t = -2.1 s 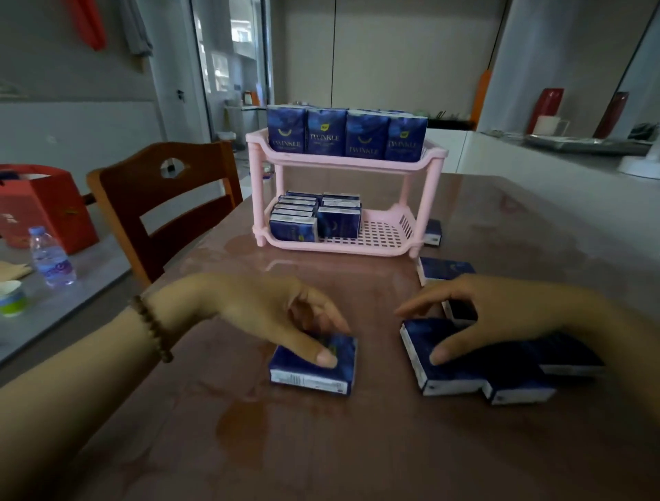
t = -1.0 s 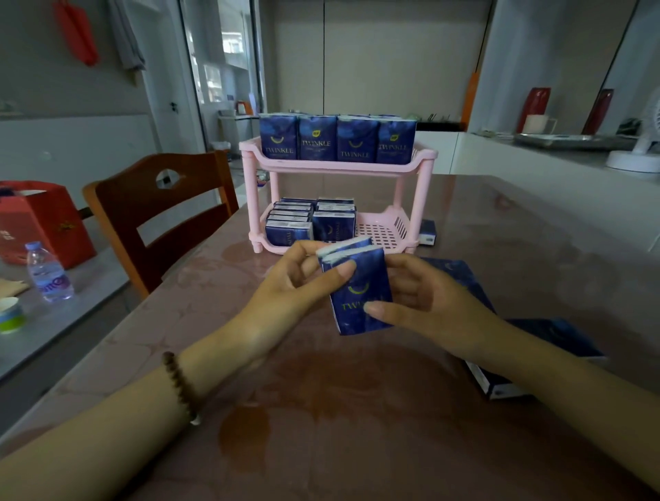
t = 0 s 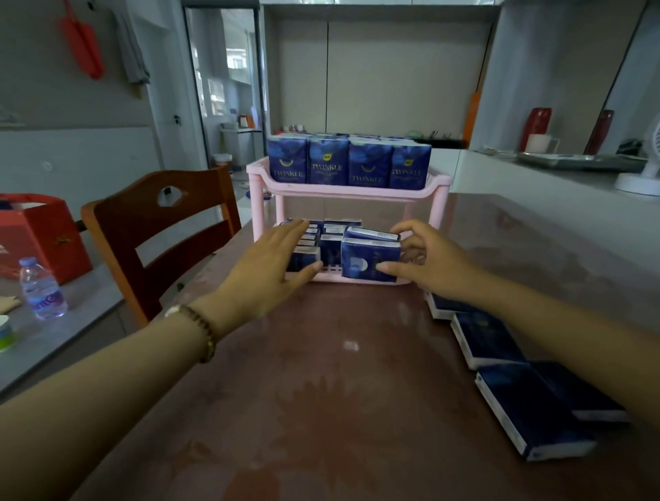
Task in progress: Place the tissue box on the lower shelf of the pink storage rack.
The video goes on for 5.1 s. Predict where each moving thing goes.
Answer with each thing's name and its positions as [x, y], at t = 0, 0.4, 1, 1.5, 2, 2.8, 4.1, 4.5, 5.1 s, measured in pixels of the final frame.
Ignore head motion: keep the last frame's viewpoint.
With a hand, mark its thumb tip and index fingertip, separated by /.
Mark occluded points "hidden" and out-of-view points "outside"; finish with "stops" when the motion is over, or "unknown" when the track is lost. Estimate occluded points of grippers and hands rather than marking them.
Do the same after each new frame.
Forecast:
blue tissue pack: [371, 236] [348, 241] [341, 245] stops
blue tissue pack: [369, 259] [349, 259] [341, 260] [346, 261] stops
blue tissue pack: [448, 306] [448, 306] [448, 306] [448, 306] [468, 300] [397, 312] [382, 213] [395, 218] [384, 229]
blue tissue pack: [487, 339] [487, 339] [487, 339] [487, 339] [486, 338] [485, 349] [389, 234] [394, 237] [384, 246]
left hand: [321, 264]/[310, 220] [318, 284]/[315, 242] [318, 286]/[314, 240] [396, 281]/[386, 245] [457, 301]/[452, 283] [405, 308]/[394, 309] [385, 226]/[378, 209] [395, 228]/[389, 217] [386, 239]/[375, 222]
right hand: [376, 265]/[385, 233] [356, 265]/[360, 238] [341, 258]/[358, 225] [482, 291]/[451, 266] [511, 330]/[488, 316] [472, 339]/[482, 325] [410, 297]/[407, 257] [412, 300]/[407, 255] [422, 298]/[408, 260]

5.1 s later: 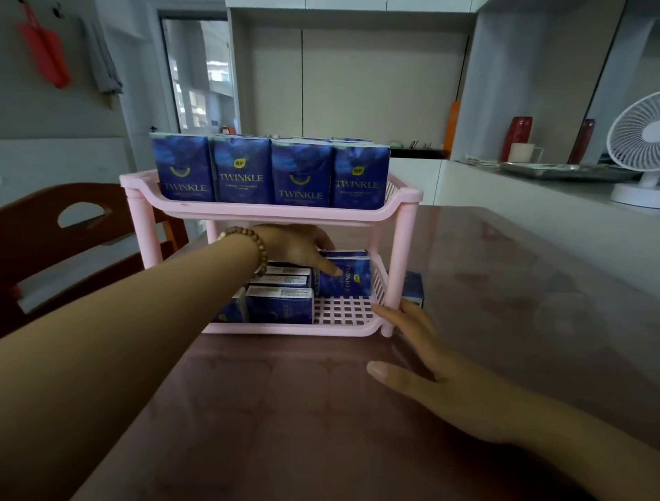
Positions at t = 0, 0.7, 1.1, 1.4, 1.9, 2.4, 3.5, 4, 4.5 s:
blue tissue pack: outside outside outside outside outside [392, 396] [350, 372] [314, 240] [352, 246]
blue tissue pack: outside outside outside outside outside [597, 458] [355, 427] [324, 277] [353, 272]
left hand: [344, 269]/[334, 245] [344, 260]/[329, 234] [343, 299]/[336, 255] [481, 461]/[445, 380] outside [396, 427]/[374, 385] [343, 448]/[350, 376] [311, 280]/[316, 254] [350, 267]/[347, 244]
right hand: [376, 380]/[362, 308] [371, 370]/[362, 302] [393, 339]/[370, 298] [537, 427]/[464, 380] outside [648, 496]/[625, 417] [369, 460]/[373, 366] [381, 357]/[384, 287] [376, 363]/[379, 277]

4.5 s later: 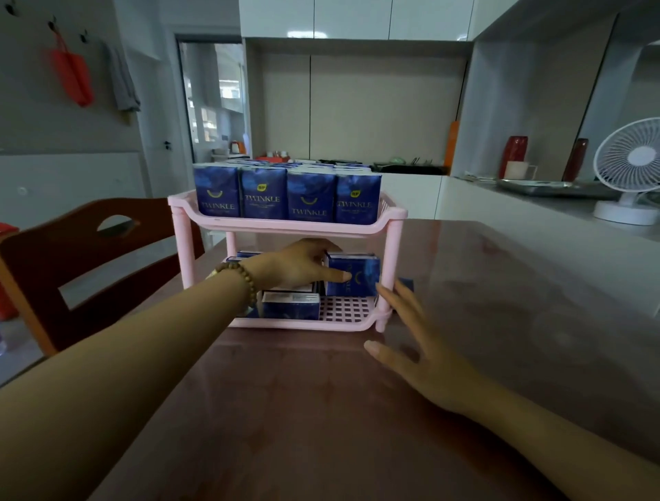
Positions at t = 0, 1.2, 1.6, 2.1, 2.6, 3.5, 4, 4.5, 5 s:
blue tissue pack: [352, 255] [343, 271] stops
blue tissue pack: [405, 286] [402, 298] [427, 325] [496, 396] [581, 421] [371, 373] [341, 335] [323, 270] [342, 255]
blue tissue pack: outside outside outside outside outside [403, 357] [341, 374] [330, 299] [350, 279]
left hand: [350, 273]/[347, 253] [359, 315]/[346, 287] [391, 329]/[378, 311] [525, 395]/[487, 352] [621, 436]/[553, 412] [388, 338]/[391, 352] [328, 375]/[333, 335] [325, 291]/[329, 274] [344, 269]/[346, 263]
right hand: [368, 347]/[372, 280] [382, 330]/[381, 281] [419, 386]/[412, 313] outside/[631, 361] outside [379, 381]/[393, 306] [352, 383]/[351, 330] [376, 324]/[381, 279] [374, 351]/[379, 277]

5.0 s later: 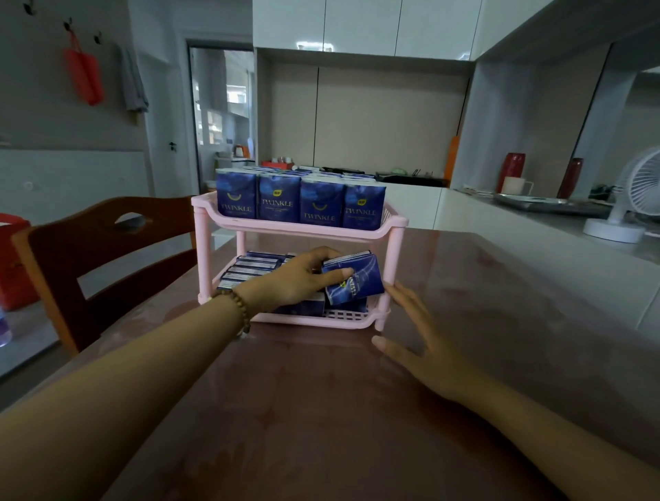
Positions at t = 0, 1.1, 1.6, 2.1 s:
blue tissue pack: [346, 257] [348, 285] [343, 283] [343, 283]
blue tissue pack: [354, 279] [347, 303] [341, 302] [341, 302]
left hand: [348, 270]/[350, 265] [344, 301]/[351, 268] [328, 314]/[331, 269] [298, 301]/[303, 268]
right hand: [374, 343]/[380, 278] [370, 348]/[374, 282] [366, 346]/[373, 282] [322, 335]/[332, 285]

